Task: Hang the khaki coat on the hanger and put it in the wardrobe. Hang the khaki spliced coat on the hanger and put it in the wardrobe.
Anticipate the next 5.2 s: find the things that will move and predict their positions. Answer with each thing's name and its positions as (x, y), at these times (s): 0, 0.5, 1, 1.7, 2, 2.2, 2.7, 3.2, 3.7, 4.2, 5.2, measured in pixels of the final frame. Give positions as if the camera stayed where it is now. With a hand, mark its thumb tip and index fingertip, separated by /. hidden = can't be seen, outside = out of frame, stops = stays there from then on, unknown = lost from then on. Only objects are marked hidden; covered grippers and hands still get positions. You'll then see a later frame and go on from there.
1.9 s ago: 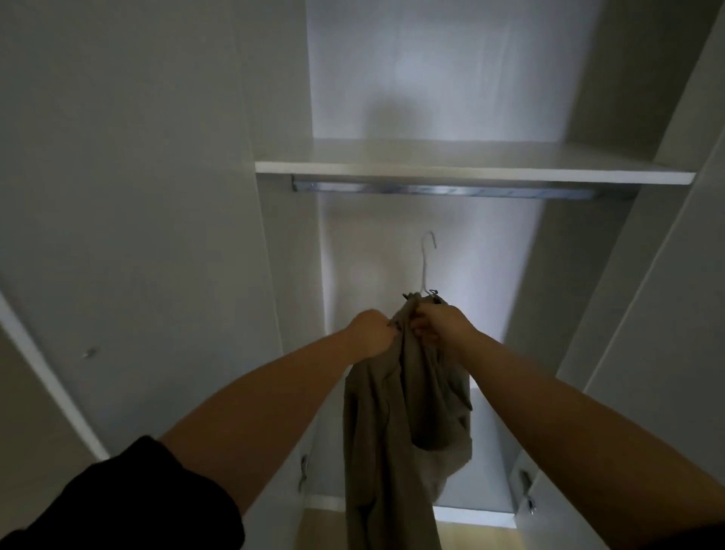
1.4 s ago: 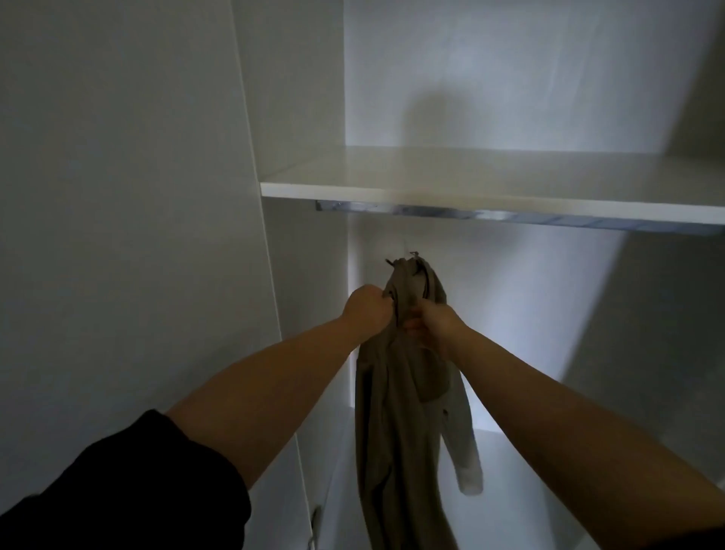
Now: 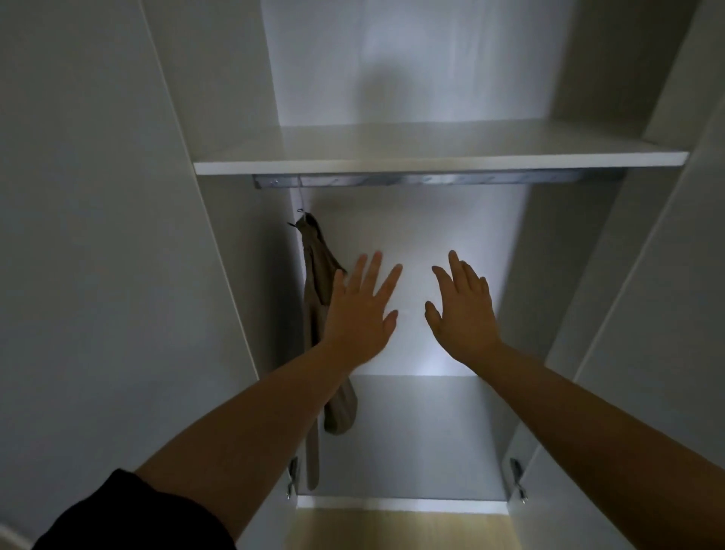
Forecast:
left hand: (400, 306)/(394, 259) outside/(683, 532) unknown
right hand: (425, 300)/(434, 267) outside unknown

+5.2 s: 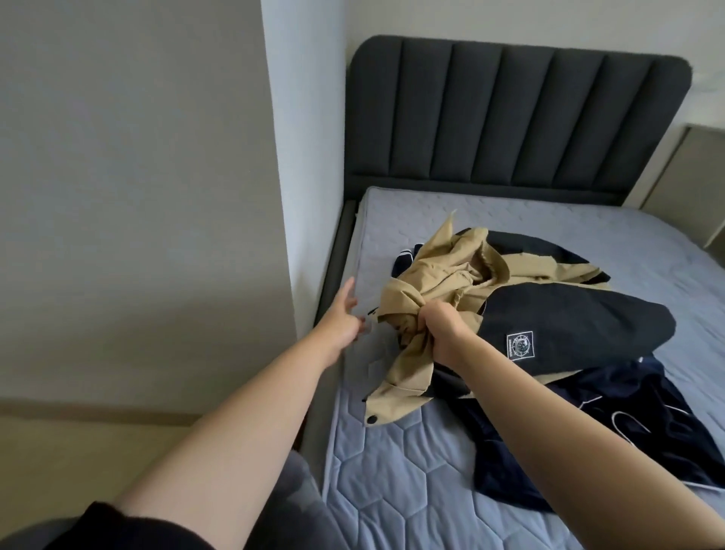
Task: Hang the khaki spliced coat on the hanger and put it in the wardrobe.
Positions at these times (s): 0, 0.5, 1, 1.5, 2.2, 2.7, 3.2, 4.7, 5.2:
khaki and black spliced coat: (510, 312) (482, 331) (476, 354) (458, 373) (471, 354) (455, 364) (466, 363) outside outside
left hand: (361, 321)/(355, 280) (323, 318)/(324, 328) (350, 363)/(368, 364) (324, 309)/(343, 309) (311, 284)/(309, 288) (355, 333)/(354, 322) (346, 242)/(340, 264) unknown
right hand: (423, 329)/(411, 323) (403, 302)/(407, 322) (364, 332)/(363, 346) (379, 328)/(366, 326) (373, 352)/(369, 314) (381, 306)/(379, 305) (364, 318)/(380, 269) outside outside

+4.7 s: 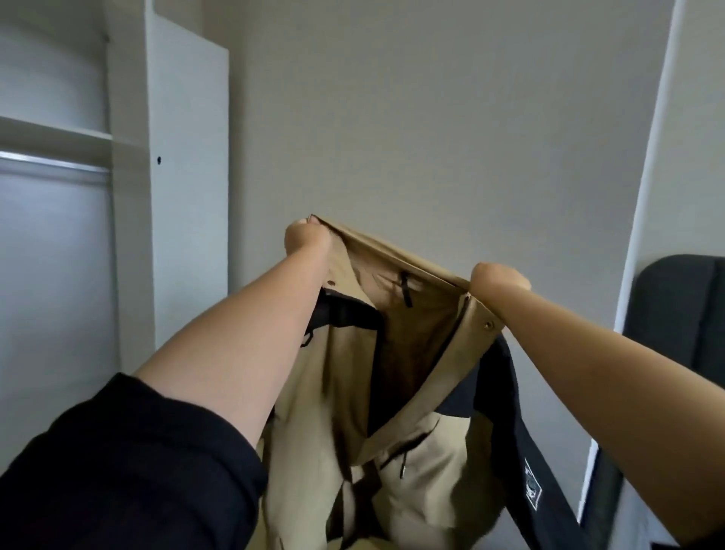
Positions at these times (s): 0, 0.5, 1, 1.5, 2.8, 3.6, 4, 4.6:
khaki and black spliced coat: (391, 408) (344, 429) (356, 438) (403, 444) (418, 468) (412, 467) (428, 473) (430, 469)
left hand: (307, 219)/(322, 233) (277, 254)/(264, 279) (285, 271)/(287, 281) (322, 313)/(316, 325) (385, 332)/(391, 339) (420, 346)/(414, 344) (359, 371)/(372, 366) (406, 379)/(409, 360)
right hand: (484, 291)/(484, 299) (429, 310)/(423, 308) (414, 295)/(423, 303) (462, 296)/(465, 305) (476, 361)/(475, 375) (479, 358)/(480, 351) (487, 337)/(480, 325) (485, 332)/(472, 325)

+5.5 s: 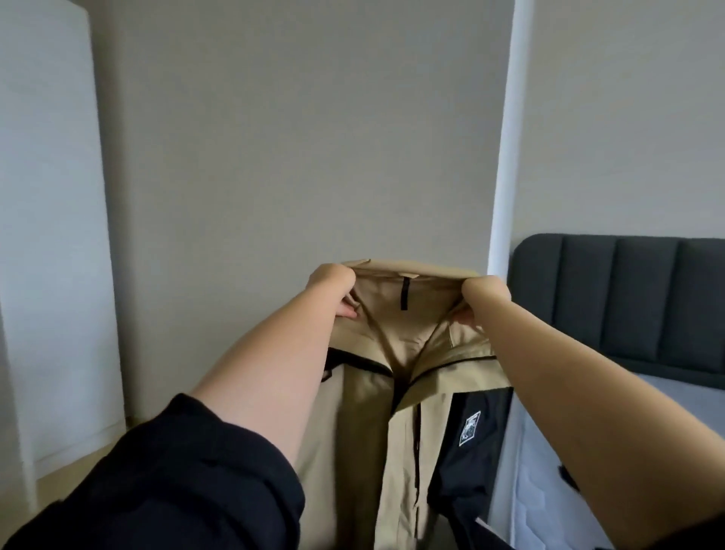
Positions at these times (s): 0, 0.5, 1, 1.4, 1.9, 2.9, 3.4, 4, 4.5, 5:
khaki and black spliced coat: (397, 420) (531, 303) (606, 413) (600, 511) outside outside outside outside outside outside
left hand: (348, 280)/(351, 286) (431, 106)/(398, 101) (520, 275)/(489, 257) (558, 395)/(522, 356) outside outside outside outside outside outside
right hand: (469, 298)/(461, 305) (692, 103)/outside (723, 275)/outside (656, 408)/(679, 365) outside outside outside outside outside outside

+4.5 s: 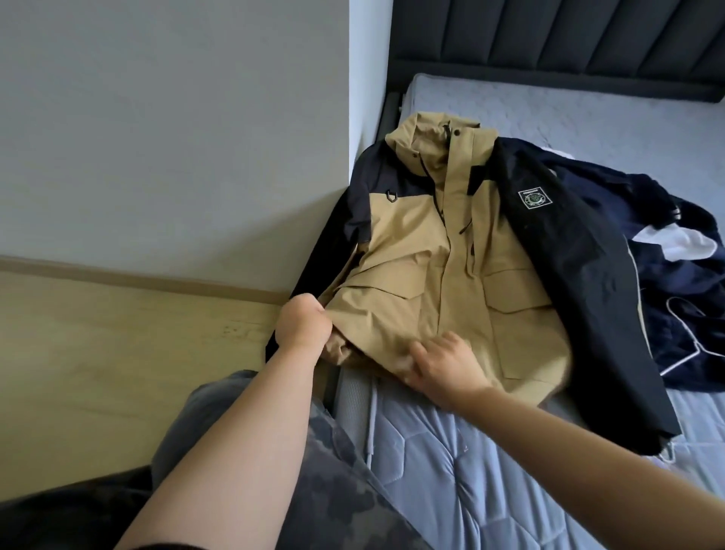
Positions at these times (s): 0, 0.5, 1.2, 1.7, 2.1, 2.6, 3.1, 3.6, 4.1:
khaki and black spliced coat: (459, 261) (461, 266) (453, 275) (460, 264) (461, 262) (466, 269) (463, 268) (468, 266) (463, 273)
left hand: (314, 313)/(319, 316) (293, 331)/(306, 331) (443, 403)/(485, 376) (446, 305)/(440, 311) (460, 318)/(459, 333) (455, 389)/(475, 379) (437, 341)/(442, 328) (450, 379)/(475, 352) (435, 399)/(459, 378)
right hand: (407, 366)/(424, 365) (437, 355)/(426, 336) (574, 405)/(566, 400) (488, 352)/(540, 336) (530, 342)/(543, 330) (615, 391)/(620, 382) (572, 386)/(577, 372) (581, 405)/(592, 368) (547, 396)/(535, 383)

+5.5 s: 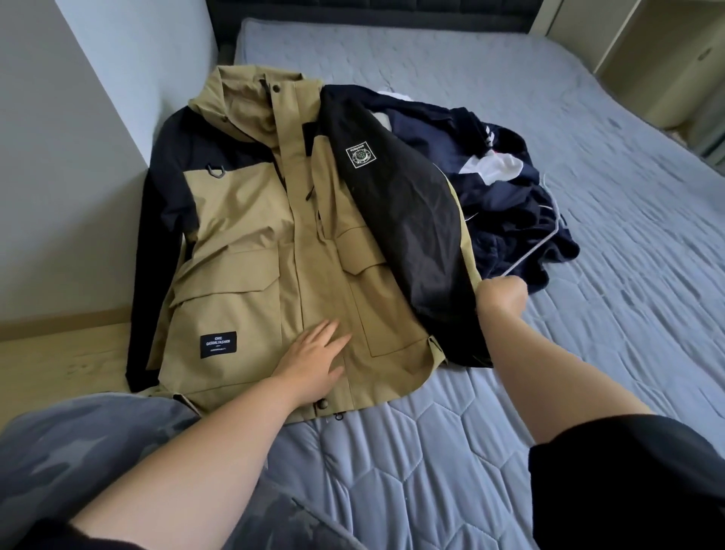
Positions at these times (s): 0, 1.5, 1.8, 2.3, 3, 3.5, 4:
khaki and black spliced coat: (306, 249) (306, 249) (306, 249) (299, 226) (279, 219) (275, 218) (242, 233)
white wire hanger: (532, 249) (320, 204) (347, 204) (345, 228) (364, 151) (309, 156) (291, 156)
left hand: (344, 360)/(348, 324) (239, 225)/(254, 229) (225, 193)/(232, 186) (227, 126)/(223, 138) (175, 100)/(193, 93) (191, 66)/(219, 56) (194, 140)/(248, 98)
right hand: (488, 288)/(488, 290) (324, 142)/(328, 166) (348, 149)/(363, 158) (345, 188)/(361, 198) (388, 82)/(387, 113) (306, 75)/(310, 111) outside/(242, 35)

